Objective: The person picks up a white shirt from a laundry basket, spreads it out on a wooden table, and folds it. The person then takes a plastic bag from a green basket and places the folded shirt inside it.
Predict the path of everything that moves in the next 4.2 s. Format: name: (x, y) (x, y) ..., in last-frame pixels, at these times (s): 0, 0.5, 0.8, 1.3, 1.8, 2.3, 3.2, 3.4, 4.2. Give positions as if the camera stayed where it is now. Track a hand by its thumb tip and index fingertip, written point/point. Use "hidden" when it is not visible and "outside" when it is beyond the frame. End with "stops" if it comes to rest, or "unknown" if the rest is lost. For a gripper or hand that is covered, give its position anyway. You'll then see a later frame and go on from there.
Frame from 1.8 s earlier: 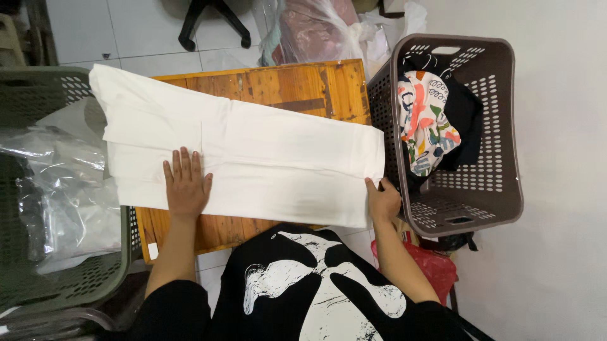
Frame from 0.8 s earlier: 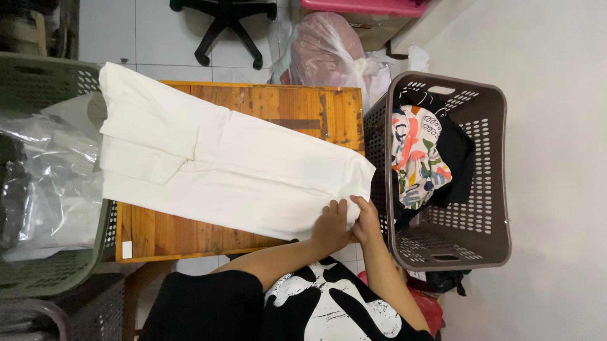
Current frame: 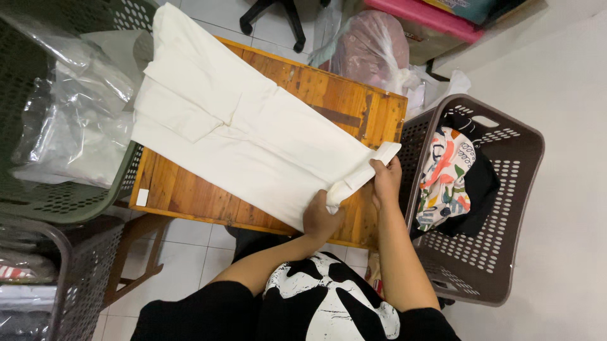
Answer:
white T-shirt: (254, 133) (244, 133) (239, 133) (247, 123) (248, 123) (246, 123) (253, 127) stops
left hand: (342, 211)/(329, 201) (281, 204)/(281, 198) (278, 202)/(274, 200) (273, 202)/(275, 184) (312, 163)/(299, 151) (298, 159)/(292, 153) (310, 178)/(298, 155) (291, 175)/(279, 155) (304, 189)/(303, 163)
right hand: (371, 159)/(380, 150) (329, 140)/(335, 132) (317, 140)/(323, 131) (311, 166)/(326, 147) (321, 126)/(324, 117) (319, 120)/(320, 117) (325, 149)/(330, 130) (325, 149)/(329, 130) (342, 150)/(349, 132)

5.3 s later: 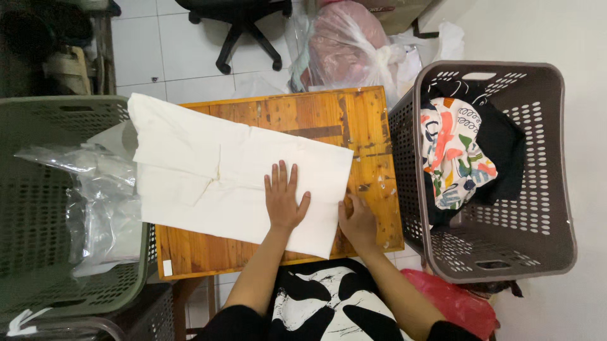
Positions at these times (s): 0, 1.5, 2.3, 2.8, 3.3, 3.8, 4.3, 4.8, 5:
white T-shirt: (239, 178) (260, 194) (274, 182) (278, 185) (291, 192) (271, 187) (259, 188) (261, 184) (253, 181)
left hand: (308, 192)/(294, 166) (328, 277)/(318, 216) (318, 240)/(324, 246) (345, 246)/(333, 247) (358, 264)/(356, 256) (308, 254)/(306, 247) (226, 230)/(229, 227) (222, 213)/(216, 212) (204, 213)/(202, 213)
right hand: (340, 201)/(348, 193) (345, 204)/(349, 213) (376, 203)/(378, 204) (384, 197)/(373, 196) (429, 184)/(433, 170) (359, 159)/(356, 157) (268, 144)/(268, 133) (261, 119)/(260, 112) (258, 114)/(257, 107)

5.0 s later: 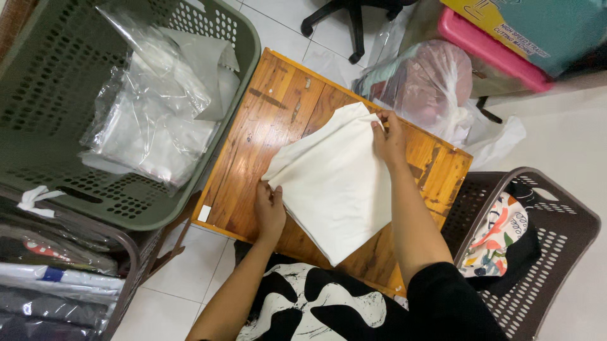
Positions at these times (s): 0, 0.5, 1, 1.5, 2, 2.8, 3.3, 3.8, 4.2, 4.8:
white T-shirt: (337, 182) (334, 182) (347, 175) (346, 180) (347, 183) (338, 189) (335, 199) (337, 208) (337, 200) (341, 198)
left hand: (278, 186)/(272, 184) (296, 204)/(265, 188) (282, 210)/(296, 194) (287, 208)/(286, 210) (270, 186)/(268, 172) (263, 180)/(257, 181) (259, 217)/(252, 220) (267, 227)/(259, 214) (304, 212)/(304, 182) (334, 177)/(334, 147)
right hand: (373, 124)/(376, 118) (365, 117)/(371, 107) (301, 224)/(309, 213) (294, 221)/(296, 216) (319, 249)/(333, 247) (331, 270)/(334, 276) (347, 276)/(352, 277) (382, 265)/(388, 263) (366, 220)/(389, 209) (381, 189)/(401, 178)

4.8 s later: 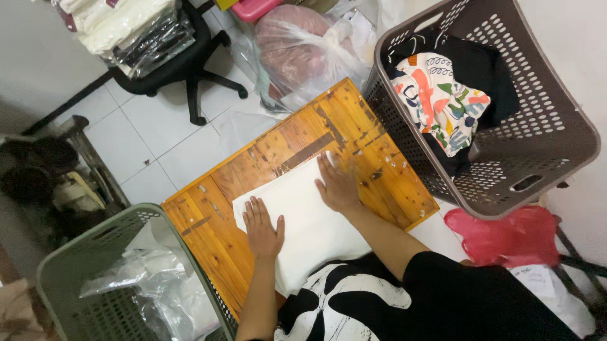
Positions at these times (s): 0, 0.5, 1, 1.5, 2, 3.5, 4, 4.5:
white T-shirt: (302, 220) (303, 221) (300, 220) (299, 207) (306, 210) (309, 252) (320, 317) (297, 247)
left hand: (281, 215)/(260, 199) (278, 212)/(253, 198) (299, 249)/(284, 229) (311, 274)/(291, 253) (305, 274)/(294, 261) (255, 289)/(253, 268) outside/(257, 335) (255, 252)/(237, 244)
right hand: (316, 182)/(319, 158) (314, 181)/(312, 158) (330, 242)/(321, 218) (345, 188)/(343, 166) (337, 260)/(320, 244) (374, 255)/(366, 250) (401, 257)/(389, 246) (331, 212)/(332, 188)

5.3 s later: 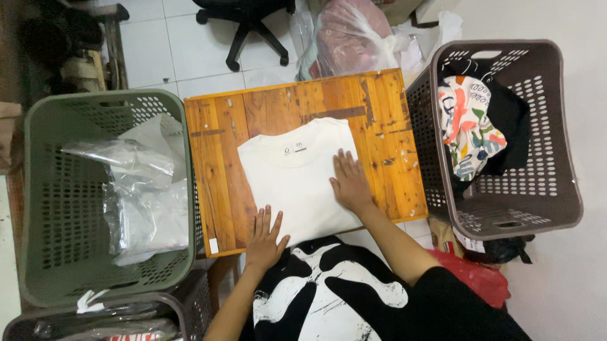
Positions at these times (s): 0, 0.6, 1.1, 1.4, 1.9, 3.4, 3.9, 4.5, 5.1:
white T-shirt: (301, 182) (306, 186) (306, 185) (313, 171) stops
left hand: (290, 239)/(282, 216) (289, 241)/(281, 215) (289, 235)/(280, 210) (281, 184)/(265, 166) (283, 164)/(263, 147) (260, 228)/(255, 205) (168, 261)/(163, 258) (111, 245)/(90, 237) (119, 238)/(99, 230)
right hand: (332, 181)/(334, 161) (345, 124)/(344, 124) (359, 108)/(355, 102) (327, 149)/(337, 127) (327, 155)/(343, 125) (307, 210)/(307, 185) (175, 251)/(166, 236) (167, 236)/(166, 221) (171, 233)/(165, 214)

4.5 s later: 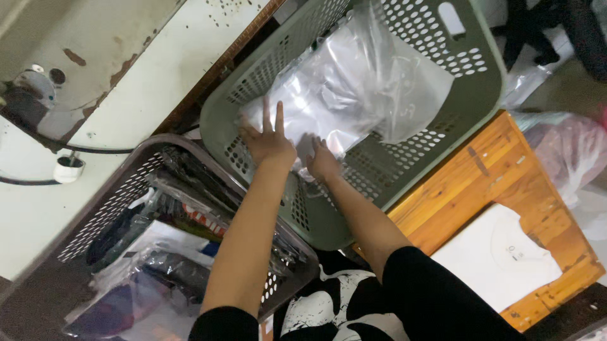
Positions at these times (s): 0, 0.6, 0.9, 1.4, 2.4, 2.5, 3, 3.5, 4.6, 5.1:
clear plastic bag: (318, 104) (308, 94) (305, 95) (323, 111) outside outside (565, 331) (524, 302) (501, 289) (527, 321)
left hand: (288, 137)/(277, 105) (295, 132)/(283, 100) (295, 142)/(287, 110) (289, 159)/(305, 110) outside outside outside/(498, 295) (451, 252)/(445, 247) (450, 262)/(447, 247) (476, 298)/(484, 276)
right hand: (308, 158)/(314, 137) (297, 144)/(310, 122) (295, 140)/(305, 122) (318, 152)/(320, 137) outside outside outside/(518, 333) outside/(512, 334) (485, 309)/(484, 304) (514, 334)/(522, 326)

